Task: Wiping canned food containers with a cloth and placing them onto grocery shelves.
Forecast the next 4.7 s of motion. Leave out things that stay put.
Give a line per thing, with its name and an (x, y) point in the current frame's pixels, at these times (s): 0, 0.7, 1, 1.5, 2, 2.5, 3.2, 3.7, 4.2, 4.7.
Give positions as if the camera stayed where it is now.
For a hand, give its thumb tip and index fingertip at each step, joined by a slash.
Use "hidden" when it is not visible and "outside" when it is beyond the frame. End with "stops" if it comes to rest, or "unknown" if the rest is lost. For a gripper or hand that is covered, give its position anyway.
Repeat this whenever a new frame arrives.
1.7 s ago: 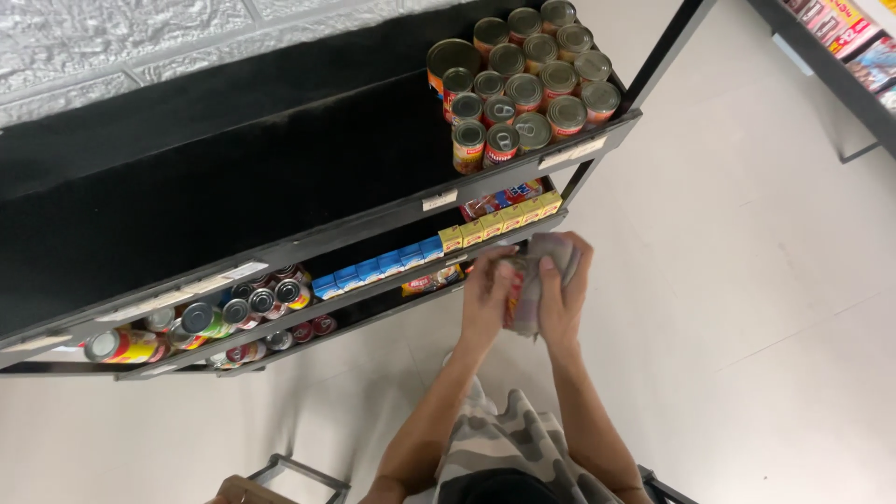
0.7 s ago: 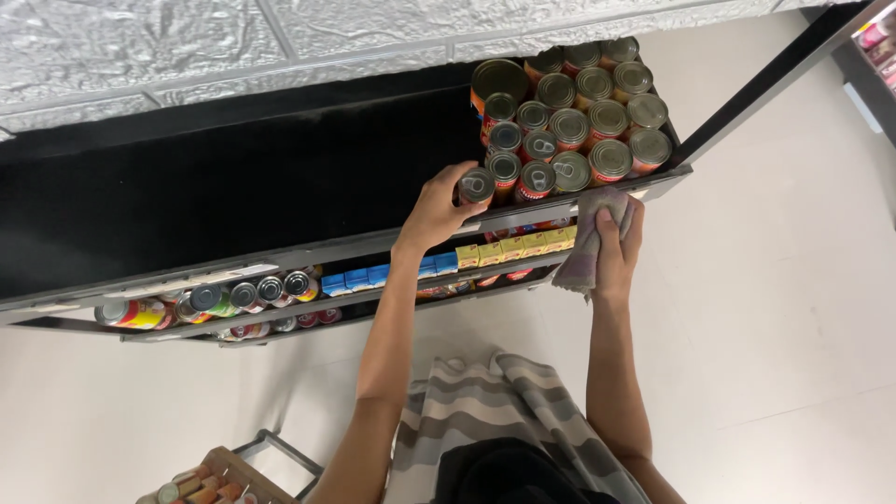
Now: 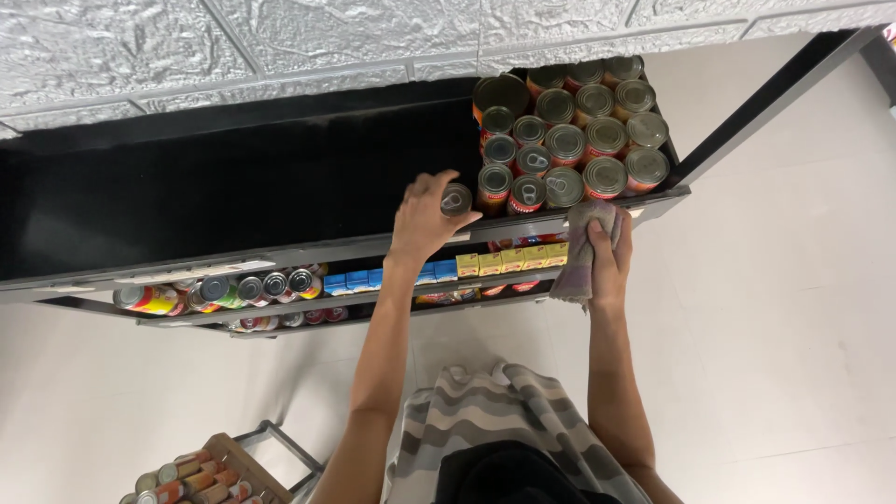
gray and purple cloth: (585, 249) (586, 254) (587, 252) (586, 255) (587, 256) (587, 259) (490, 284) (280, 447) outside outside
red can with pull tab: (455, 202) (450, 200) (452, 194) (456, 198) (458, 196) (459, 194) (485, 331) stops
left hand: (476, 218)/(459, 177) (462, 216)/(456, 174) (464, 201)/(449, 169) (475, 202)/(468, 166) (497, 194)/(485, 147) (475, 211)/(463, 170) (390, 298)/(358, 256) outside outside outside
right hand: (596, 223)/(598, 208) (600, 228)/(600, 213) (601, 227)/(602, 212) (598, 229)/(599, 214) (599, 230)/(598, 218) (596, 233)/(595, 220) (480, 255)/(482, 234) (251, 441)/(247, 418) outside outside

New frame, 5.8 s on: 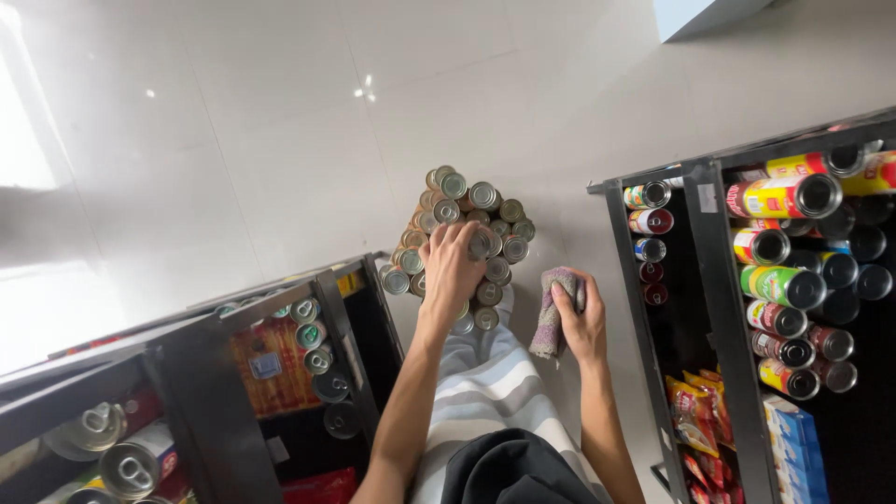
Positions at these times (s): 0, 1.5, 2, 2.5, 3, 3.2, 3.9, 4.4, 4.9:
gray and purple cloth: (556, 308) outside outside outside outside outside outside outside outside
red can with plain lid: (480, 244) outside outside outside outside outside outside outside outside
left hand: (477, 260)/(477, 225) outside outside outside outside outside outside outside outside
right hand: (557, 286)/(564, 273) outside outside outside outside outside outside outside outside

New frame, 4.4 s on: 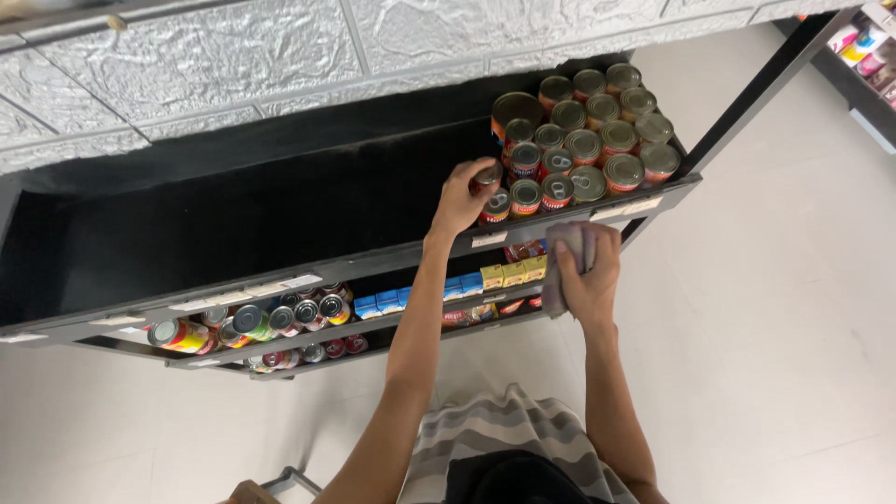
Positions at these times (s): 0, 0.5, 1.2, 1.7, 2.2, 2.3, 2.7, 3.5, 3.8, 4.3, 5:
gray and purple cloth: (566, 262) (551, 266) (365, 348) outside outside outside outside outside outside outside (328, 470)
red can with plain lid: (486, 176) (492, 180) (442, 181) stops
yellow can with pull tab: hidden hidden hidden hidden outside outside outside outside outside outside (263, 489)
left hand: (497, 184)/(491, 157) (505, 200)/(496, 174) (286, 364)/(266, 343) outside outside outside outside outside outside outside (312, 412)/(317, 402)
right hand: (563, 244)/(579, 226) (542, 248)/(556, 227) (346, 341)/(345, 320) outside/(199, 490) outside outside outside outside outside outside/(220, 495) (317, 462)/(315, 426)

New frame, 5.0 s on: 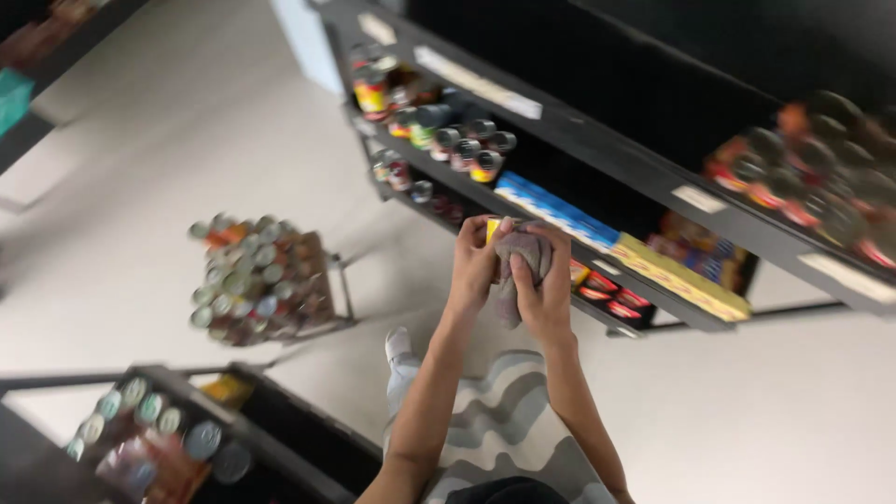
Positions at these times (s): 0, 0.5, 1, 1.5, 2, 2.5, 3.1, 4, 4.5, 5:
gray and purple cloth: (517, 269) (670, 325) (681, 229) (710, 152) (725, 142) (765, 133) (748, 147) (783, 174) (880, 216) outside
yellow can with pull tab: (496, 234) (669, 286) (683, 189) (700, 110) (705, 107) (720, 123) (702, 134) (768, 111) (785, 104) (767, 151)
left hand: (502, 224)/(498, 222) (654, 262)/(659, 261) (669, 180)/(672, 178) (702, 100)/(703, 92) (727, 104)/(714, 85) (724, 113)/(722, 74) (725, 110)/(721, 78) (810, 122)/(806, 66) (812, 112)/(833, 69) (803, 152)/(805, 122)
right hand: (515, 255)/(536, 229) (686, 312)/(715, 307) (695, 216)/(728, 211) (728, 132)/(754, 129) (740, 122)/(760, 117) (779, 115)/(796, 109) (760, 129)/(785, 117) (795, 160)/(823, 153) outside outside

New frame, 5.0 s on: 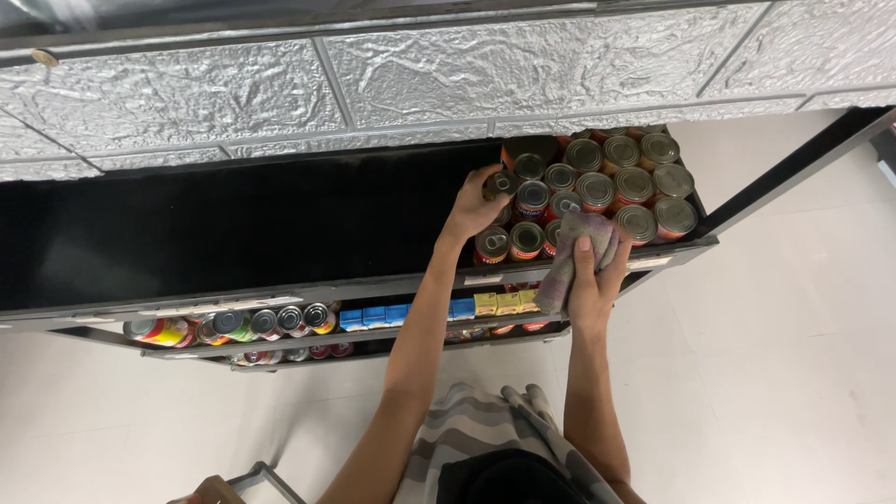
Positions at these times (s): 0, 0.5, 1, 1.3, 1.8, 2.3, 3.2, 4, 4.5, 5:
gray and purple cloth: (575, 256) (576, 251) (551, 264) (440, 305) (248, 457) outside outside outside outside outside
left hand: (507, 195)/(495, 165) (477, 181)/(474, 180) (451, 205)/(450, 197) (324, 300)/(327, 282) outside outside outside outside outside outside
right hand: (586, 237)/(599, 222) (588, 234)/(601, 218) (560, 249)/(571, 230) (442, 288)/(447, 266) (220, 446)/(231, 415) outside outside outside outside outside

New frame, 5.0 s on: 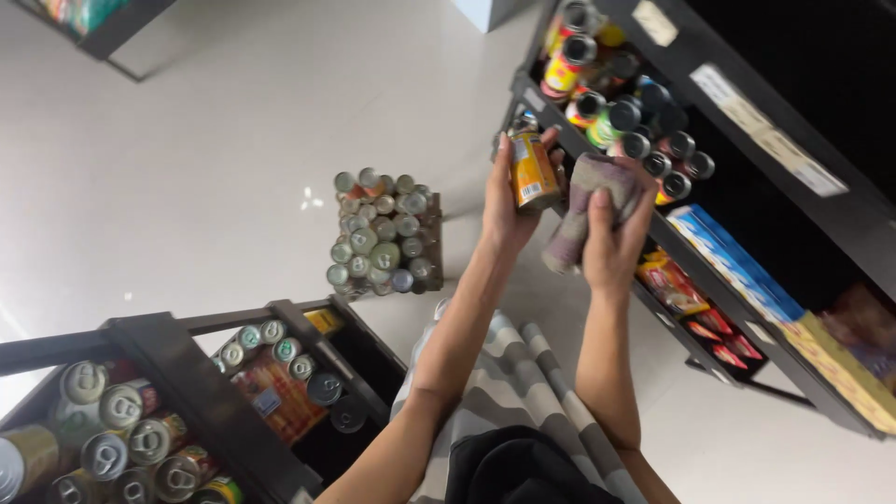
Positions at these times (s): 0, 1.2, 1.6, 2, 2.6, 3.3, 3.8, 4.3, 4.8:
gray and purple cloth: (591, 207) (784, 382) (824, 374) (893, 399) outside outside outside (833, 314) (569, 243)
yellow-orange can with plain lid: (532, 171) (786, 346) (812, 336) (824, 364) outside outside outside outside hidden
left hand: (504, 141)/(540, 129) (790, 313)/(787, 293) (815, 300)/(808, 293) (849, 362)/(833, 348) outside outside outside (763, 252)/(780, 199) (480, 242)/(465, 202)
right hand: (595, 191)/(618, 164) (812, 365)/(851, 372) (867, 369)/outside outside outside outside outside (884, 296)/(874, 280) (578, 212)/(574, 202)

